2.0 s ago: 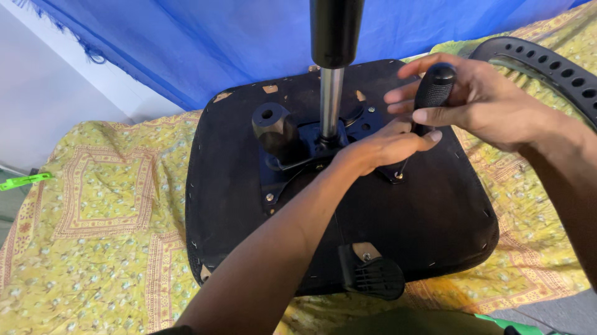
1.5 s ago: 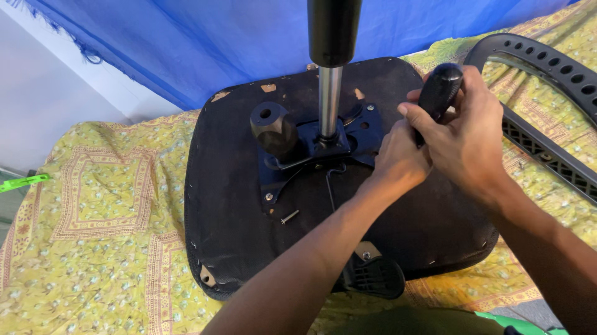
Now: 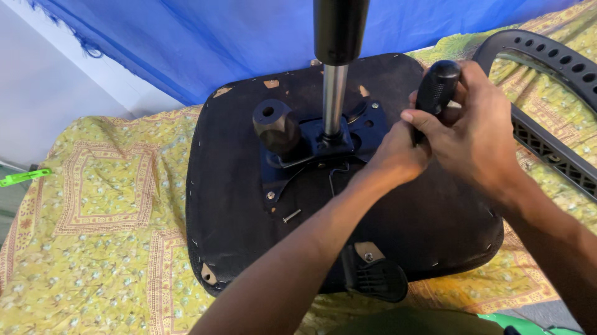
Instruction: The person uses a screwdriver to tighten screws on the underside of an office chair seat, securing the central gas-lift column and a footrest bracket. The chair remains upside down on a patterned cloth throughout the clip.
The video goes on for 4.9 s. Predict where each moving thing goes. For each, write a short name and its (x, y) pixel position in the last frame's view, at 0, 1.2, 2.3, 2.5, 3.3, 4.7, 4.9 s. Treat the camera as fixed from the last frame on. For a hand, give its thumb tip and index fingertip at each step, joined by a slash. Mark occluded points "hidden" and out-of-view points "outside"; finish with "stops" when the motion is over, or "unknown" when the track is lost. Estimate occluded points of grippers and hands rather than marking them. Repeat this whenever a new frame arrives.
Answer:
left hand: (442, 136)/(436, 124) (444, 137)/(433, 141) (441, 133)/(436, 127) (440, 140)/(425, 134) (444, 133)/(427, 126) (432, 139)/(421, 130) (435, 130)/(429, 123)
right hand: (407, 113)/(433, 79) (425, 112)/(425, 75) (419, 114)/(442, 74) (413, 117)/(448, 81) (408, 108)/(441, 81) (389, 114)/(430, 80) (403, 118)/(408, 79)

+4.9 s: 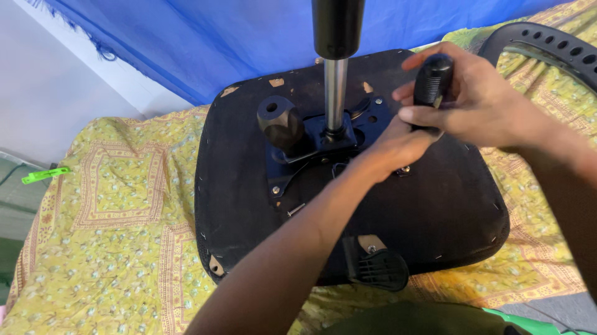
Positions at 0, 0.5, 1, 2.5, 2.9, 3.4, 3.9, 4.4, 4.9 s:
black-handled screwdriver: (424, 110) (426, 108) (427, 108) (424, 118) (431, 111) (418, 115) (421, 110) (426, 111) (309, 143)
left hand: (444, 126)/(438, 118) (440, 136)/(424, 122) (441, 124)/(431, 128) (454, 122)/(436, 112) (448, 128)/(451, 137) (439, 124)/(425, 122) (444, 126)/(446, 141) (447, 132)/(445, 139) (350, 131)/(343, 144)
right hand: (409, 113)/(415, 72) (411, 108)/(438, 71) (420, 104)/(419, 73) (405, 112)/(410, 110) (402, 70)/(422, 98) (384, 83)/(392, 89) (389, 77)/(416, 100) (393, 73)/(411, 97) (339, 102)/(327, 97)

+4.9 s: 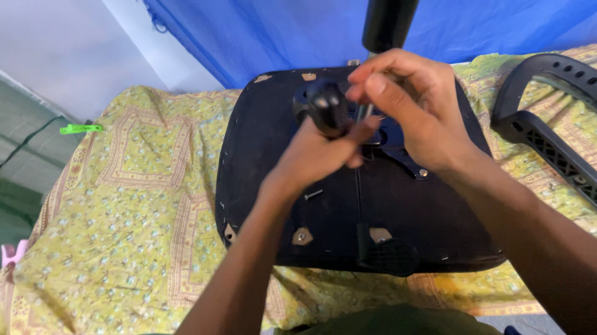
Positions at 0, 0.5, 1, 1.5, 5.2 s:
black-handled screwdriver: (332, 130) (233, 164) (239, 181) (241, 182) (213, 214)
black office chair seat with gas-lift column: (362, 167) (362, 167) (362, 167) (362, 167) (404, 187)
silver screw: (313, 194) (314, 195) (288, 181) (265, 169) hidden
left hand: (371, 125)/(363, 137) (256, 143)/(259, 179) (256, 168)/(270, 181) (265, 173)/(270, 174) (224, 203)/(230, 205)
right hand: (367, 92)/(356, 88) (311, 201)/(308, 188) (280, 183)/(280, 177) (275, 164)/(278, 161) (481, 61)/(466, 76)

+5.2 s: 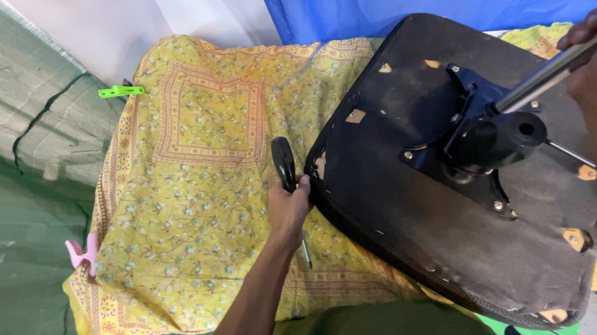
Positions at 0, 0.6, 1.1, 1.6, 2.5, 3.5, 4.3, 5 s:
black-handled screwdriver: (291, 189) (280, 166) (298, 187) (285, 182) (287, 154) (359, 98) (333, 105) (323, 122)
left hand: (305, 177)/(309, 179) (309, 152)/(303, 151) (321, 164)/(323, 170) (309, 169)/(302, 167) (271, 131)/(297, 141) (320, 164)/(315, 155) stops
right hand: outside/(587, 41) (498, 71)/(522, 44) (328, 174)/(323, 156) (332, 147)/(330, 150) (322, 131)/(325, 133) (342, 102)/(353, 82) (316, 119)/(337, 89) (325, 141)/(319, 113)

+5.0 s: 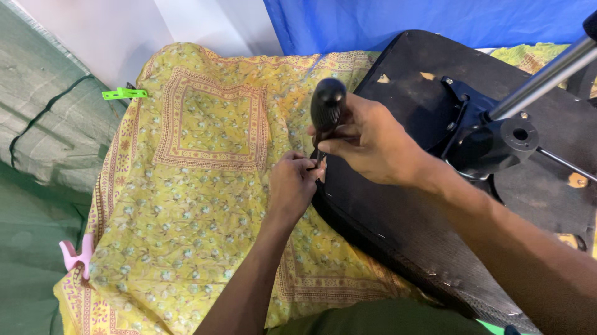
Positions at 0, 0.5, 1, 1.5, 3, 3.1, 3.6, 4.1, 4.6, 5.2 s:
black-handled screwdriver: (324, 130) (335, 117) (334, 114) (327, 117) (334, 133) (334, 130) (331, 128) (332, 125) (335, 125) (343, 116)
left hand: (321, 169)/(316, 163) (324, 169)/(321, 164) (322, 170)/(320, 154) (321, 159)/(324, 153) (340, 148)/(338, 143) (343, 147)/(337, 147) (353, 125)/(333, 129) (350, 122)/(344, 128) (354, 128)/(347, 134) (360, 123)/(354, 134)
right hand: (325, 148)/(319, 121) (324, 135)/(324, 104) (323, 123)/(348, 89) (320, 122)/(332, 84) (323, 139)/(306, 88) (340, 133)/(313, 81) (315, 132)/(315, 95) (320, 126)/(335, 86) (336, 137)/(313, 105) (318, 117)/(322, 91)

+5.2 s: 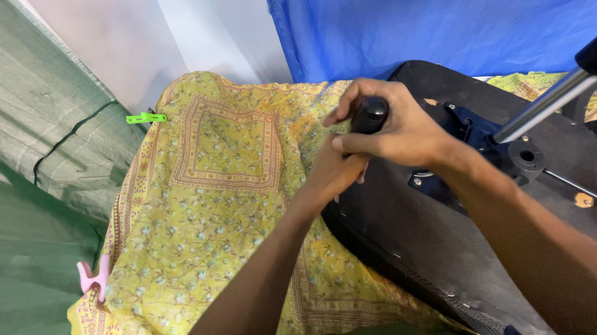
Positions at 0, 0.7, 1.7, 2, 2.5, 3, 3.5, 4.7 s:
black-handled screwdriver: (355, 141) (354, 141) (356, 142) (355, 149) (337, 141) (345, 142) (342, 142) (348, 143)
left hand: (369, 147)/(363, 157) (375, 144)/(373, 141) (372, 153)/(368, 163) (364, 156)/(352, 159) (358, 144)/(356, 149) (362, 147)/(363, 151) (359, 145)/(348, 129) (365, 147)/(367, 138)
right hand: (335, 144)/(340, 120) (333, 121)/(335, 130) (326, 117)/(346, 135) (332, 106)/(337, 133) (330, 141)/(318, 107) (331, 135)/(347, 110) (319, 130)/(326, 116) (339, 145)/(336, 119)

